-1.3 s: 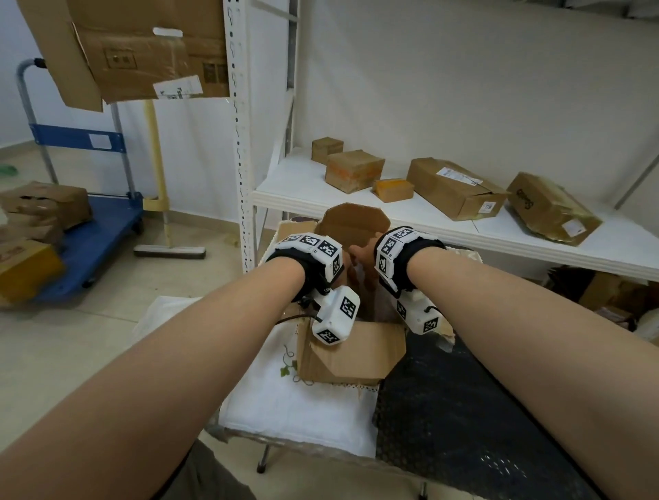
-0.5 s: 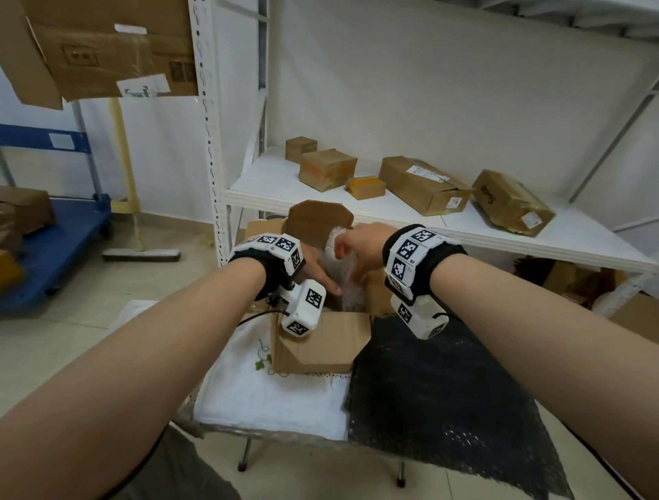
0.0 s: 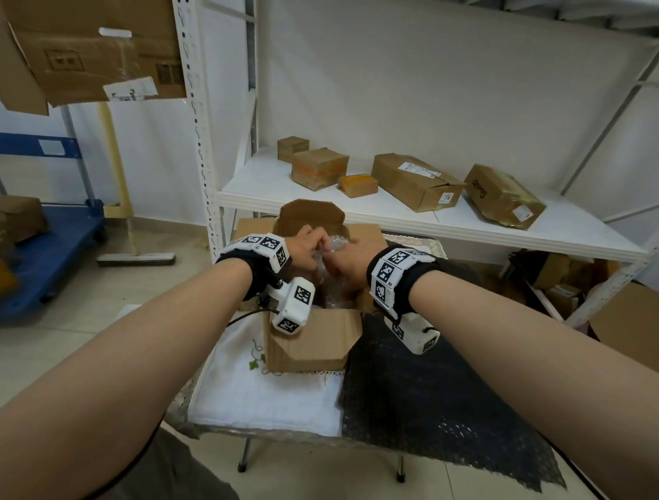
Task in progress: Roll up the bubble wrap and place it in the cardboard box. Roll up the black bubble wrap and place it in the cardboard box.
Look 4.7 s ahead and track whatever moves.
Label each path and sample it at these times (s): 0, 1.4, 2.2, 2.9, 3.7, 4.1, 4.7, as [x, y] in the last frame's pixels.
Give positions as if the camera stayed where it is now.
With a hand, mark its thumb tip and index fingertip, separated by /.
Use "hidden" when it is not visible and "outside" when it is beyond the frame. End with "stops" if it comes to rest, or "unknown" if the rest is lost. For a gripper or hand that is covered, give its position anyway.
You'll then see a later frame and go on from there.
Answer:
clear bubble wrap: [329, 270] [337, 250] [337, 250] [335, 255] [332, 262] stops
black bubble wrap sheet: [427, 371] [427, 371] [427, 371] [427, 371] [427, 371] [453, 355] [450, 341]
left hand: [313, 277]/[321, 254] [327, 271]/[331, 262] [332, 271]/[336, 248] [390, 256]/[397, 257] [460, 471]/[450, 421] [442, 406]/[444, 404] [451, 392]/[454, 359]
right hand: [341, 293]/[335, 268] [319, 292]/[316, 282] [330, 291]/[322, 297] [408, 265]/[396, 269] [460, 404]/[454, 396] [453, 363]/[454, 390] [477, 363]/[475, 348]

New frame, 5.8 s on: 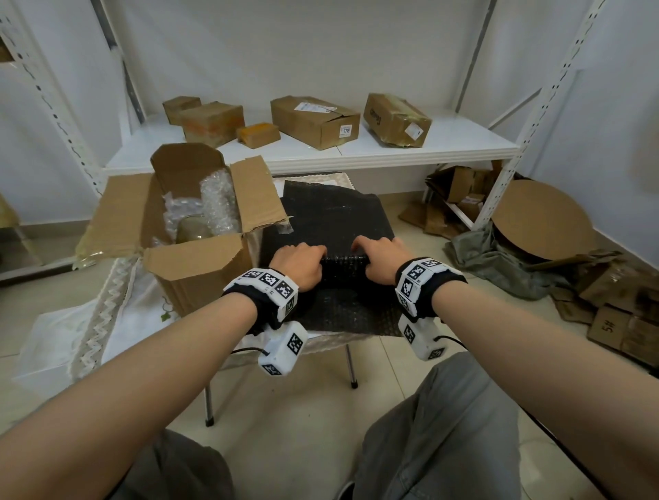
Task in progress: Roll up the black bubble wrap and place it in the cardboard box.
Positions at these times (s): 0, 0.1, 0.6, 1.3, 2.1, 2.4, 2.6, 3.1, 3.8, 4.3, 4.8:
black bubble wrap sheet: [335, 247] [337, 248] [337, 263] [340, 262] [342, 261] [341, 267] [340, 267] [346, 264] [374, 255] [373, 254] [379, 234]
left hand: [315, 260]/[319, 257] [316, 259]/[323, 255] [311, 274]/[309, 262] [327, 313]/[334, 276] [319, 276]/[322, 274] [316, 275]/[297, 256] [313, 280]/[302, 251] [330, 281]/[337, 263] [351, 261]/[360, 262] [364, 246]/[356, 255] [359, 246]/[376, 233]
right hand: [368, 265]/[355, 248] [371, 263]/[357, 250] [376, 290]/[369, 270] [378, 302]/[368, 266] [360, 288]/[356, 265] [363, 279]/[371, 256] [363, 278]/[374, 252] [362, 251]/[367, 240] [378, 232]/[380, 251] [371, 249]/[373, 241] [381, 212]/[376, 214]

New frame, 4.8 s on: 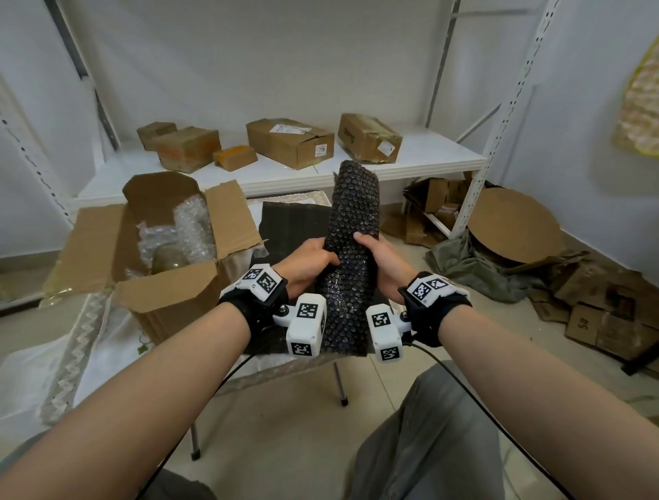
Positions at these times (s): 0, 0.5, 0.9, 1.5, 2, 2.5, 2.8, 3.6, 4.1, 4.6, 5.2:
black bubble wrap sheet: [350, 256] [345, 226] [316, 225] [293, 185] [182, 124] [115, 196] [138, 204] [130, 229] [132, 230] [125, 234] [116, 246]
left hand: [336, 266]/[352, 252] [345, 218]/[318, 161] [317, 223]/[316, 137] [298, 167]/[277, 144] [207, 144]/[196, 130] [147, 214]/[106, 191] [149, 246]/[132, 250] [131, 202]/[134, 219] [156, 217]/[138, 198] [140, 227]/[127, 200] [131, 239]/[135, 209]
right hand: [355, 232]/[351, 233] [355, 172]/[366, 167] [330, 175]/[345, 160] [267, 119]/[299, 72] [169, 107]/[184, 46] [117, 160]/[174, 141] [133, 216]/[171, 177] [121, 230]/[150, 218] [93, 239]/[146, 239] [105, 271]/[139, 252] [115, 293]/[138, 273]

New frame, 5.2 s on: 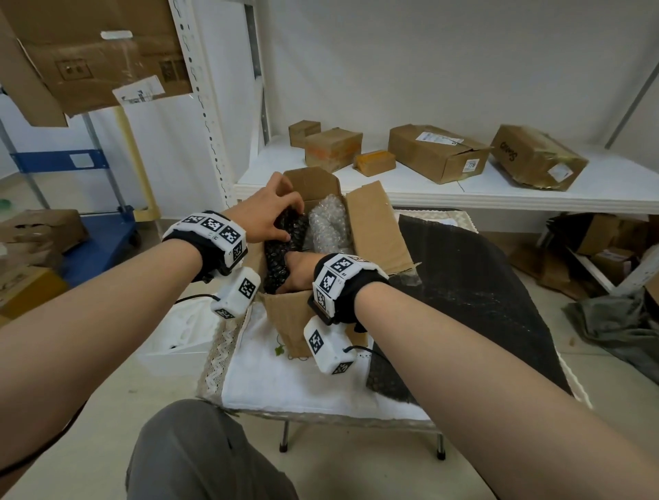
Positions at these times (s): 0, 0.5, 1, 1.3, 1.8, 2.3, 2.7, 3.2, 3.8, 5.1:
black bubble wrap sheet: [283, 247] [292, 258] [292, 265] [289, 263] [293, 260] [296, 257] [301, 247] [299, 260] [317, 257] [317, 257]
black bubble wrap sheet: [468, 304] [468, 304] [468, 304] [468, 304] [468, 304] [468, 304] [468, 304] [468, 304] [468, 304] [478, 335]
left hand: [290, 240]/[299, 211] [304, 228]/[295, 231] [298, 246]/[296, 237] [299, 234]/[297, 225] [291, 244]/[291, 243] [295, 251]/[299, 247] [298, 262]/[302, 263] [305, 238]/[310, 233] [475, 270]/[472, 269] [463, 348]/[454, 344]
right hand: [272, 292]/[289, 274] [285, 286]/[308, 272] [295, 278]/[303, 259] [297, 289]/[300, 271] [295, 283]/[301, 276] [290, 272]/[278, 290] [297, 278]/[289, 283] [344, 238]/[335, 248] [481, 249]/[475, 251] [521, 373]/[514, 342]

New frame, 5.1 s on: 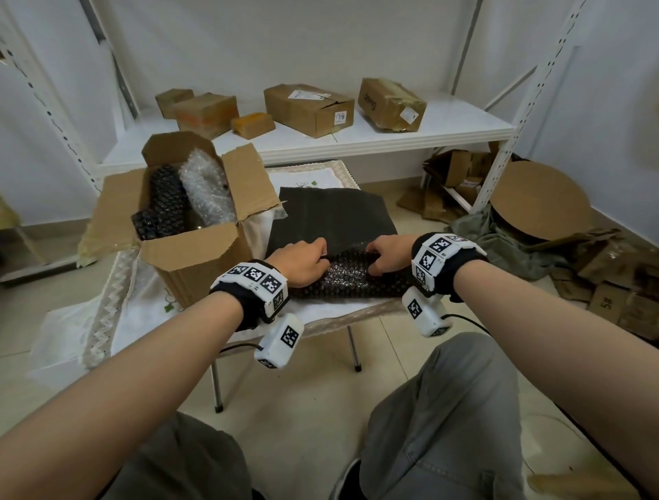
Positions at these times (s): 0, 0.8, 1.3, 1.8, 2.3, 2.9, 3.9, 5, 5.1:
black bubble wrap sheet: [340, 249] [332, 247] [334, 249] [334, 244] [336, 248] [338, 254] [340, 261] [347, 229] [346, 222]
left hand: [326, 260]/[320, 259] [314, 297]/[326, 270] [305, 298]/[328, 265] [307, 288]/[329, 261] [306, 253]/[312, 248] [339, 276]/[329, 255] [317, 255]/[320, 246] [324, 231]/[322, 236] [326, 226]/[323, 235]
right hand: [368, 267]/[367, 248] [350, 280]/[342, 257] [357, 303]/[336, 258] [360, 280]/[345, 255] [367, 249]/[355, 241] [375, 263]/[361, 237] [370, 253]/[365, 242] [390, 192]/[405, 207] [379, 193]/[389, 212]

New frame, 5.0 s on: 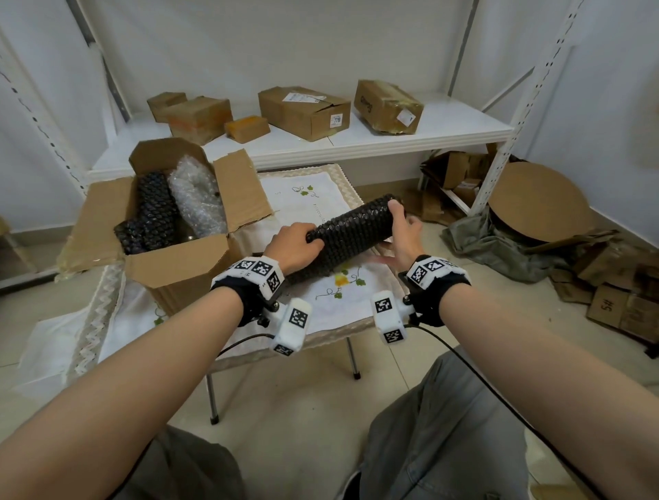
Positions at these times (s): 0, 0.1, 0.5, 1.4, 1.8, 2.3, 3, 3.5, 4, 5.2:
black bubble wrap sheet: [343, 237] [343, 231] [348, 234] [348, 252] [351, 253] [339, 219] [304, 209] [294, 205] [279, 197] [137, 146]
left hand: [320, 240]/[317, 245] [321, 235]/[318, 244] [339, 218]/[342, 226] [349, 243]/[325, 222] [346, 233]/[347, 181] [333, 206]/[326, 123] [297, 203]/[288, 140] [276, 179]/[260, 177] [264, 150]/[260, 139] [133, 204]/[145, 176]
right hand: [387, 199]/[403, 214] [376, 200]/[386, 218] [347, 220]/[340, 223] [362, 220]/[361, 217] [367, 206]/[371, 201] [353, 163]/[370, 133] [324, 150]/[342, 88] [271, 118]/[286, 96] [258, 174]/[270, 113] [149, 182]/[196, 160]

